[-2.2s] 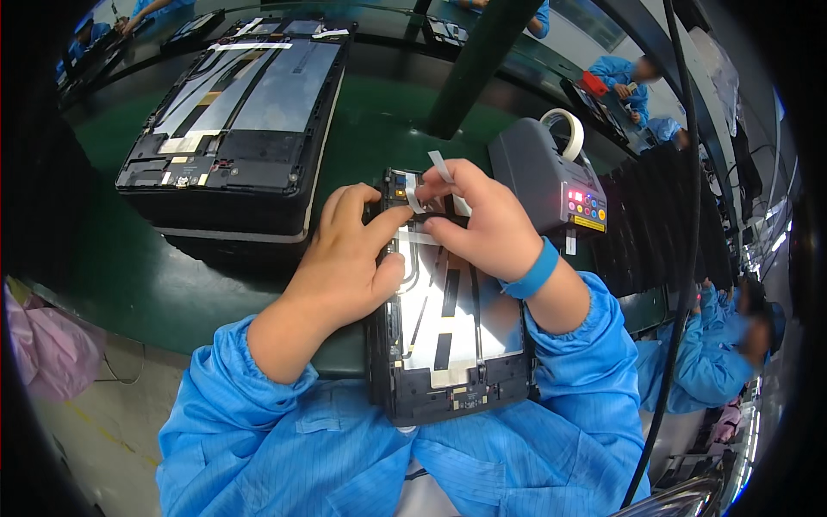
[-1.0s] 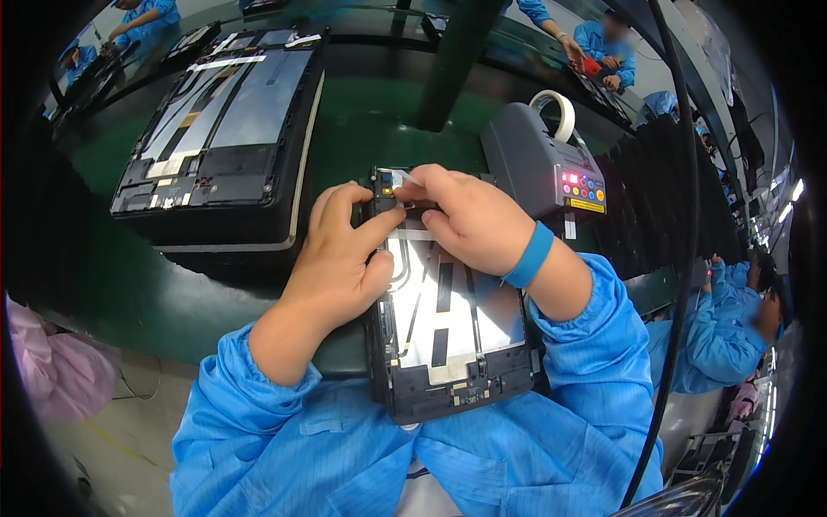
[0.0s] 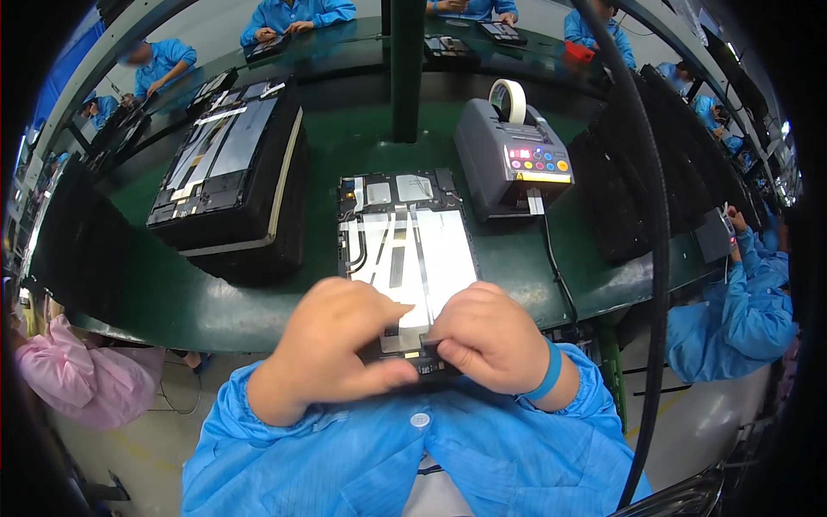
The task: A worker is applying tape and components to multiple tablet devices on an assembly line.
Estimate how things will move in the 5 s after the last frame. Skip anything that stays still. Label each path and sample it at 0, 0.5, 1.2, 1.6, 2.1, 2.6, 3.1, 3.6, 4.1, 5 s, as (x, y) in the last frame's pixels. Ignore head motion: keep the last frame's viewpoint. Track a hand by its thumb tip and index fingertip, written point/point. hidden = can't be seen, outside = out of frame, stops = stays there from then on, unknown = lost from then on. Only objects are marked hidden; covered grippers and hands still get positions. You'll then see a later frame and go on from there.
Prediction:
open tablet with silver backplate: (408, 265) (408, 265) (403, 288) stops
short translucent tape strip: (459, 216) (500, 308) (476, 223) (434, 161) (431, 198) (426, 167) (424, 211) (426, 178) (426, 211) (433, 211)
left hand: (405, 354)/(402, 315) (435, 308)/(437, 284) (426, 233)/(437, 217) (411, 228)/(422, 211) (408, 226)/(414, 207) (408, 230)/(420, 213) (401, 222)/(414, 205) (409, 214)/(414, 204) (413, 207)/(416, 201) (392, 237)/(418, 217)
right hand: (440, 346)/(439, 337) (472, 302)/(476, 299) (455, 288)/(470, 235) (463, 209)/(448, 173) (452, 206)/(447, 188) (428, 204)/(436, 181) (435, 197)/(439, 198) (436, 170)/(442, 176) (429, 204)/(433, 207) (435, 199)/(443, 191)

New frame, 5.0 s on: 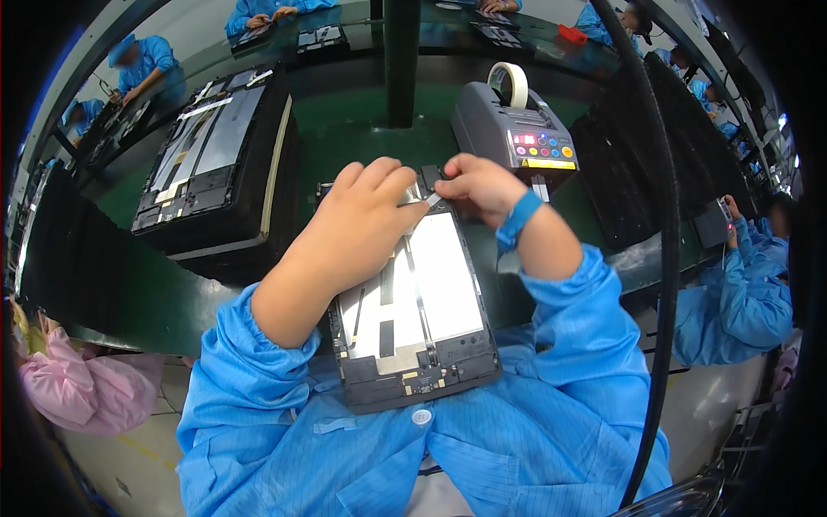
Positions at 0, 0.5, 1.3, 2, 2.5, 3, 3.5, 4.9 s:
open tablet with silver backplate: (408, 284) (402, 284) (203, 121) stops
short translucent tape strip: (536, 189) (536, 189) (536, 189) (537, 180) (414, 335) (410, 311) (315, 201) (340, 211)
short translucent tape strip: (544, 189) (544, 189) (544, 189) (542, 181) (417, 334) (444, 286) (328, 190) (343, 175)
left hand: (392, 230)/(419, 208) (402, 432)/(333, 304) (148, 216)/(151, 126) (355, 322)/(323, 266) (405, 364)/(400, 329) (383, 332)/(377, 301) (338, 257)/(335, 237) (338, 259)/(349, 230)
right hand: (436, 188)/(443, 179) (477, 318)/(475, 256) (228, 111)/(292, 93) (546, 185)/(531, 199) (423, 342)/(429, 345) (424, 320)/(425, 315) (360, 224)/(333, 202) (361, 207)/(357, 199)

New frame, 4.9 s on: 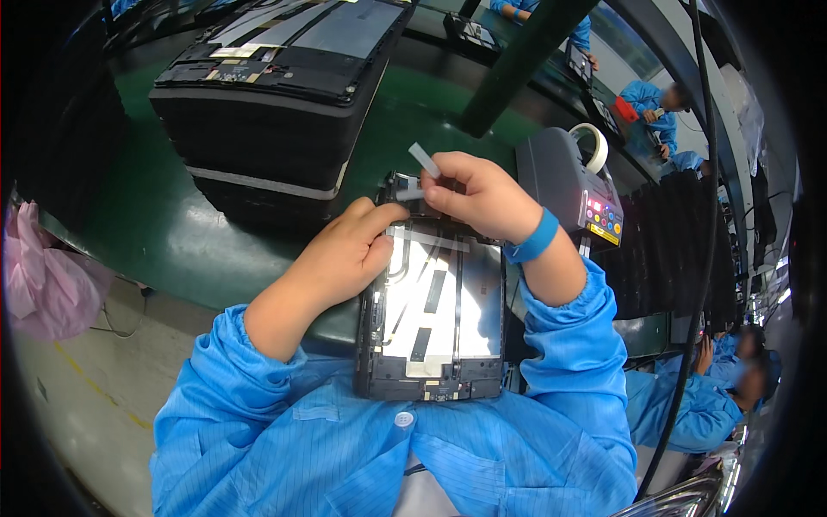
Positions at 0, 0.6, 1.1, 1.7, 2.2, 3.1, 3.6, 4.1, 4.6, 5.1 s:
open tablet with silver backplate: (435, 292) (435, 292) (435, 292) (435, 292) (435, 292) (452, 293) (439, 315) (420, 307) (421, 307) outside
short translucent tape strip: (408, 195) (407, 210) (409, 195) (411, 199) (414, 199) (415, 194) (386, 205) hidden hidden hidden
short translucent tape strip: (424, 160) (421, 176) (423, 173) (441, 156) (418, 245) (521, 273) (485, 288) (490, 169) (478, 175) (452, 240)
left hand: (381, 243)/(400, 216) (384, 242)/(398, 215) (384, 242)/(400, 216) (383, 242)/(401, 215) (403, 286)/(401, 229) (408, 248)/(394, 215) (455, 280)/(484, 235) (428, 269)/(447, 232) (428, 281)/(452, 234) (432, 253)/(444, 229)
right hand: (427, 200)/(427, 190) (417, 211)/(420, 197) (416, 195)/(423, 199) (436, 210)/(424, 179) (428, 275)/(422, 251) (500, 316)/(507, 284) (445, 357)/(475, 294) (461, 227)/(481, 186) (455, 230)/(464, 186) (465, 231)/(468, 232)

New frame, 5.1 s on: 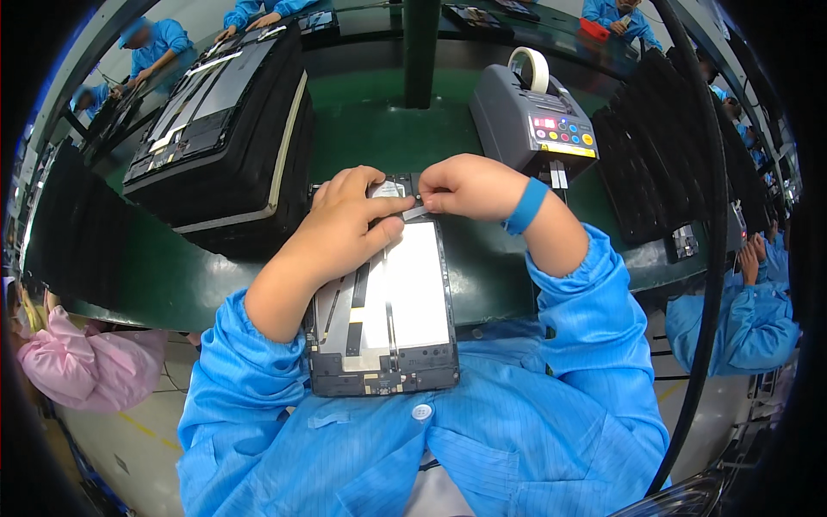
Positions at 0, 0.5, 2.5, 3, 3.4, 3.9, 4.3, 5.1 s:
open tablet with silver backplate: hidden hidden (366, 295) (401, 287) (414, 283) stops
short translucent tape strip: (554, 176) (554, 176) hidden (552, 175) (534, 196) (413, 313) (398, 282) (348, 167)
short translucent tape strip: (562, 176) (562, 176) hidden (557, 175) (541, 194) (422, 315) (423, 232) (342, 147)
left hand: (396, 231)/(404, 204) (408, 209)/(399, 208) (152, 204)/(114, 161) (361, 316)/(336, 257) (392, 322)/(386, 283) (406, 315)/(405, 309) (383, 295)/(383, 277) (361, 247)/(360, 230)
right hand: (423, 200)/(431, 200) (420, 201)/(436, 202) (404, 94)/(404, 70) (561, 171)/(547, 187) (546, 201)/(539, 211) (433, 314)/(436, 320) (417, 283)/(420, 244) (375, 201)/(352, 158)

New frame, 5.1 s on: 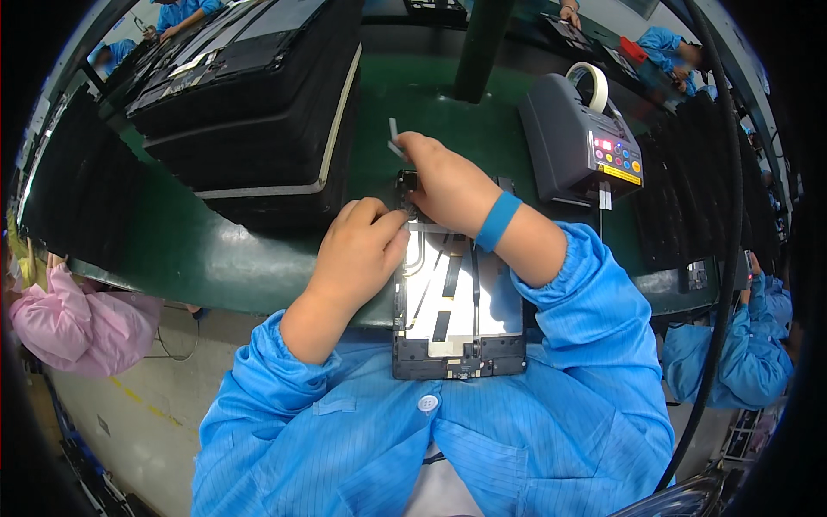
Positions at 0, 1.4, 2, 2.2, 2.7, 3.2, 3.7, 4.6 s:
short translucent tape strip: (397, 151) (421, 206) (418, 197) (420, 197) (417, 195) (418, 186) stops
short translucent tape strip: (393, 129) (430, 135) (421, 138) (419, 138) (403, 155) (412, 149) (439, 138) (426, 151)
right hand: (419, 191)/(401, 142) (424, 193)/(421, 154) (424, 190)/(426, 153) (426, 183)/(425, 150) (437, 193)/(412, 162) (424, 201)/(416, 166) (438, 176)/(440, 154) (430, 185)/(433, 165)

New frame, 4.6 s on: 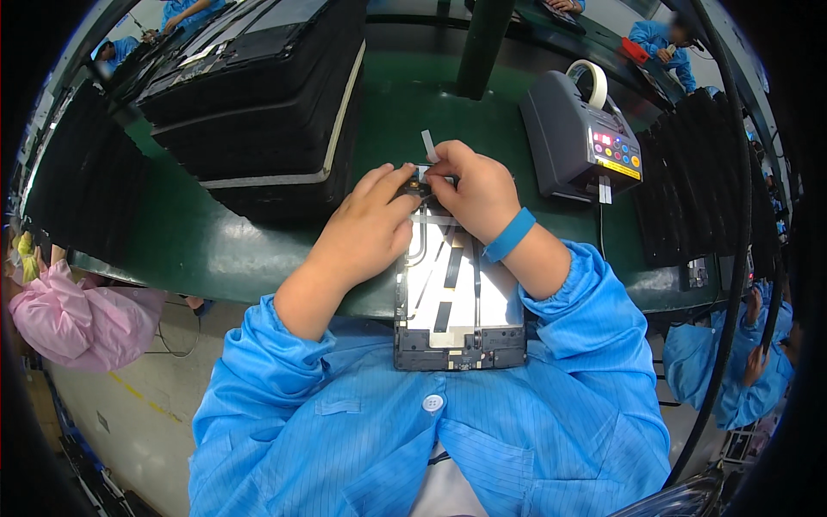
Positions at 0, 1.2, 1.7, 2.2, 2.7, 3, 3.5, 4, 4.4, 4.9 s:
short translucent tape strip: (421, 173) (422, 179) (421, 193) (422, 191) (421, 183) (420, 181) (420, 183) (423, 177) (420, 184) (421, 185)
short translucent tape strip: (429, 145) (423, 155) (426, 172) (433, 162) (446, 159) (446, 164) (441, 171) (434, 172) (434, 170) (451, 157)
left hand: (400, 222)/(412, 200) (401, 225)/(414, 202) (401, 225)/(414, 203) (402, 226)/(416, 210) (413, 209)/(412, 201) (414, 203)/(410, 199) (413, 202)/(410, 194) (408, 205)/(420, 194) (404, 221)/(411, 212) (395, 212)/(414, 188)
right hand: (433, 178)/(436, 158) (429, 192)/(432, 169) (448, 200)/(436, 181) (446, 206)/(434, 178) (457, 204)/(443, 171) (462, 207)/(445, 177) (461, 216)/(444, 185) (460, 218)/(439, 184) (461, 216)/(440, 183) (466, 207)/(448, 172)

